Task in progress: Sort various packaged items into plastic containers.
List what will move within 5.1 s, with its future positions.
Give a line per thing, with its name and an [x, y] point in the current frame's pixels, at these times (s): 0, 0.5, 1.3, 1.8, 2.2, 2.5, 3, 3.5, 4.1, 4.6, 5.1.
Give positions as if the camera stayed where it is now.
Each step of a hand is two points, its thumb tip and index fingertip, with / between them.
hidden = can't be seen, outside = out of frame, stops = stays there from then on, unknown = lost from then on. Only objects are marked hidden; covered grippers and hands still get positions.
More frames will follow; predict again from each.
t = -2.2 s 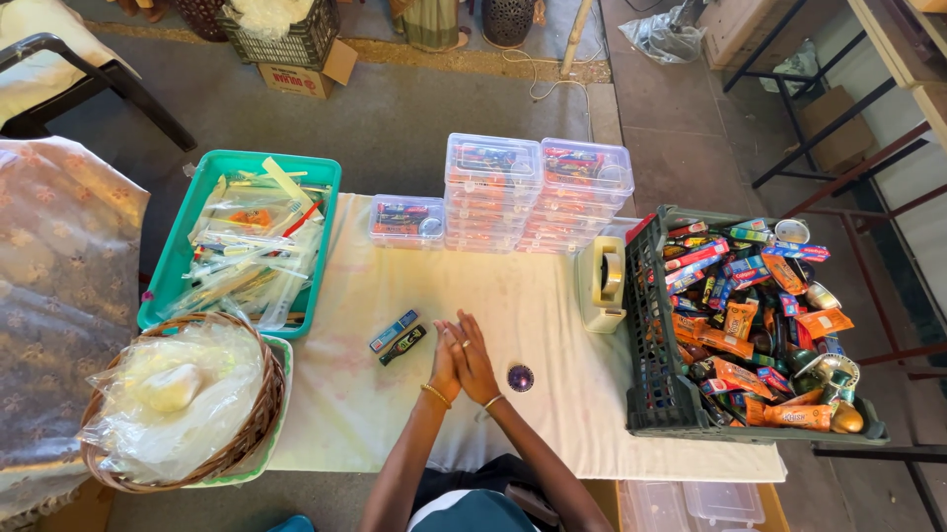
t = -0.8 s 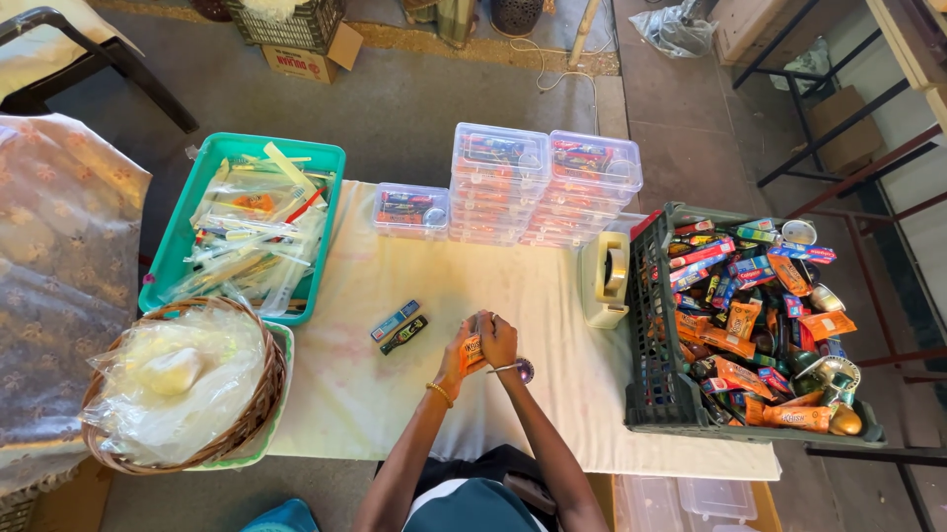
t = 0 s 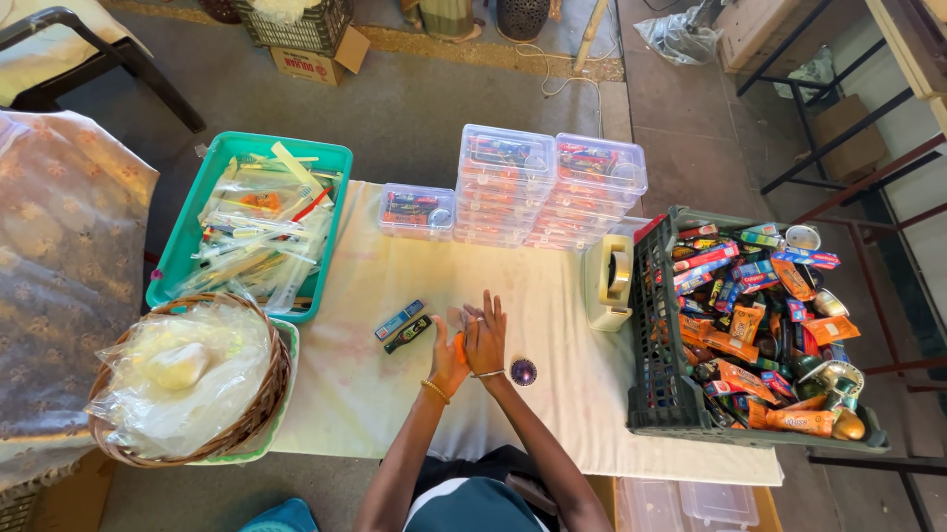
small orange tube: [459, 349] [448, 345] [462, 352] [470, 356] [443, 318] [454, 353] [453, 309] [459, 361] [403, 324] [406, 338] [406, 338]
small round purple jar: [522, 371] [522, 371] [522, 371] [522, 371] [522, 371] [522, 371] [522, 371] [522, 371] hidden hidden [458, 341]
small brown wiping cloth: [457, 318] [451, 315] [442, 312] [477, 328] [454, 320] [457, 319] [432, 315] [463, 331] [513, 350] [475, 334] [479, 331]
left hand: [434, 317]/[480, 319] [414, 322]/[463, 311] [424, 320]/[457, 313] [477, 345]/[480, 335] [448, 323]/[437, 312] [437, 315]/[467, 314] [405, 312]/[444, 299] [472, 334]/[472, 341] [433, 339]/[425, 316] [472, 344]/[482, 344] [456, 333]/[456, 338]
right hand: [466, 321]/[460, 311] [458, 332]/[450, 318] [444, 337]/[438, 316] [480, 322]/[482, 323] [466, 330]/[462, 324] [460, 323]/[462, 302] [441, 344]/[436, 320] [468, 330]/[467, 322] [501, 359]/[522, 343] [474, 338]/[487, 326] [477, 332]/[485, 323]

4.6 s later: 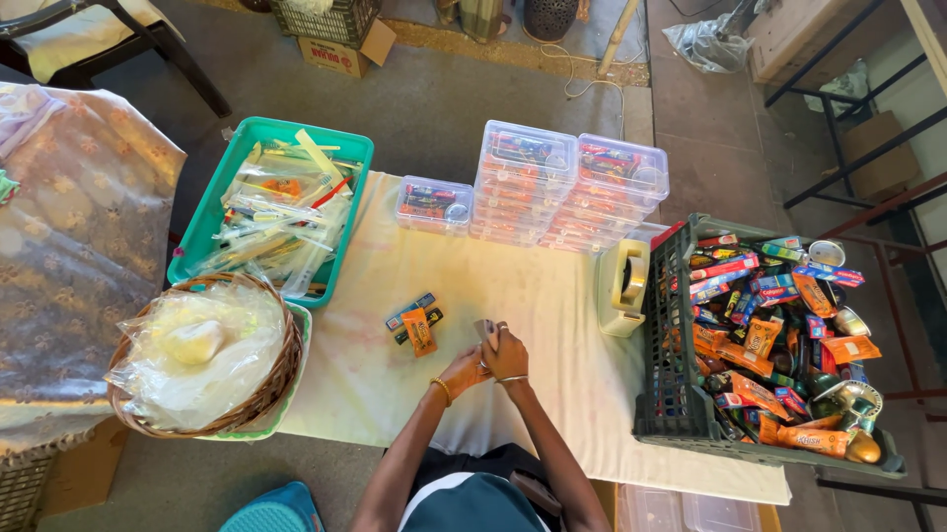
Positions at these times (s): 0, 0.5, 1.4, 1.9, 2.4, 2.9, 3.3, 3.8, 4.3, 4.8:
small brown wiping cloth: [487, 334] [491, 331] [465, 323] [473, 321] [488, 316] [481, 323] [458, 333] [458, 334] [458, 327] [469, 315]
left hand: [483, 344]/[493, 345] [468, 332]/[468, 337] [478, 344]/[481, 332] [486, 334]/[489, 330] [492, 337]/[494, 330] [489, 341]/[489, 334] [476, 335]/[482, 338] [480, 338]/[482, 351] [483, 340]/[484, 356] [476, 331]/[483, 328]
right hand: [486, 338]/[499, 326] [489, 332]/[498, 323] [468, 341]/[457, 318] [490, 339]/[483, 305] [507, 322]/[491, 308] [498, 322]/[479, 315] [468, 335]/[453, 327] [468, 336]/[461, 318] [468, 340]/[462, 320] [479, 327]/[474, 304]

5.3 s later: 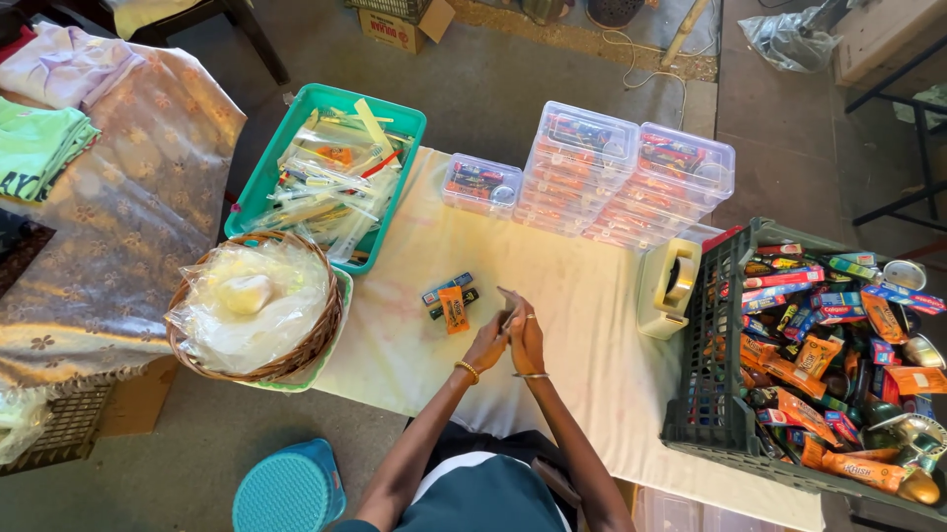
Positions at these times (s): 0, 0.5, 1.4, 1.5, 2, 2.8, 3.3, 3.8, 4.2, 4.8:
small brown wiping cloth: [509, 301] [516, 300] [511, 307] [522, 306] [501, 319] [518, 313] [523, 310] [517, 310] stops
left hand: [516, 321]/[515, 312] [514, 335]/[504, 301] [509, 318]/[518, 315] [520, 328]/[522, 314] [510, 333]/[516, 325] [511, 337]/[516, 328] [513, 335]/[522, 314] [515, 336]/[516, 321] [515, 343]/[510, 340] [512, 345]/[507, 337]
right hand: [519, 315]/[513, 293] [521, 311]/[514, 316] [509, 321]/[518, 300] [519, 318]/[527, 298] [509, 325]/[501, 313] [532, 315]/[519, 302] [539, 329]/[521, 319] [531, 312]/[518, 308] [522, 315]/[511, 309] [514, 324]/[516, 311]

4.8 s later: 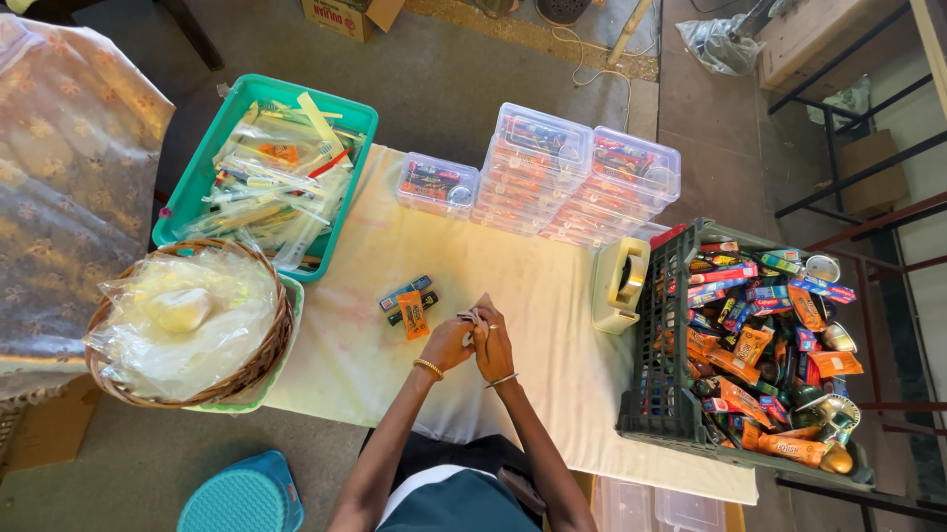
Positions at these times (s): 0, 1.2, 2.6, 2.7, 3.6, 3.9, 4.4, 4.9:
small round purple jar: [471, 337] hidden [467, 310] [471, 313] [478, 309] [473, 309] [484, 317] [464, 343]
small brown wiping cloth: [479, 307] [468, 315] [489, 334] [486, 329] [479, 332] [499, 324] [487, 309] [515, 342]
left hand: [478, 341]/[473, 333] [479, 319]/[481, 308] [453, 303]/[472, 308] [457, 304]/[473, 310] [464, 296]/[481, 297] [458, 297]/[470, 304] [486, 337]/[487, 311] [479, 356]/[469, 325]
right hand: [479, 321]/[481, 307] [474, 324]/[474, 294] [481, 323]/[476, 312] [475, 324]/[469, 312] [466, 327]/[464, 317] [493, 312]/[496, 302] [500, 307]/[493, 289] [506, 333]/[519, 341]

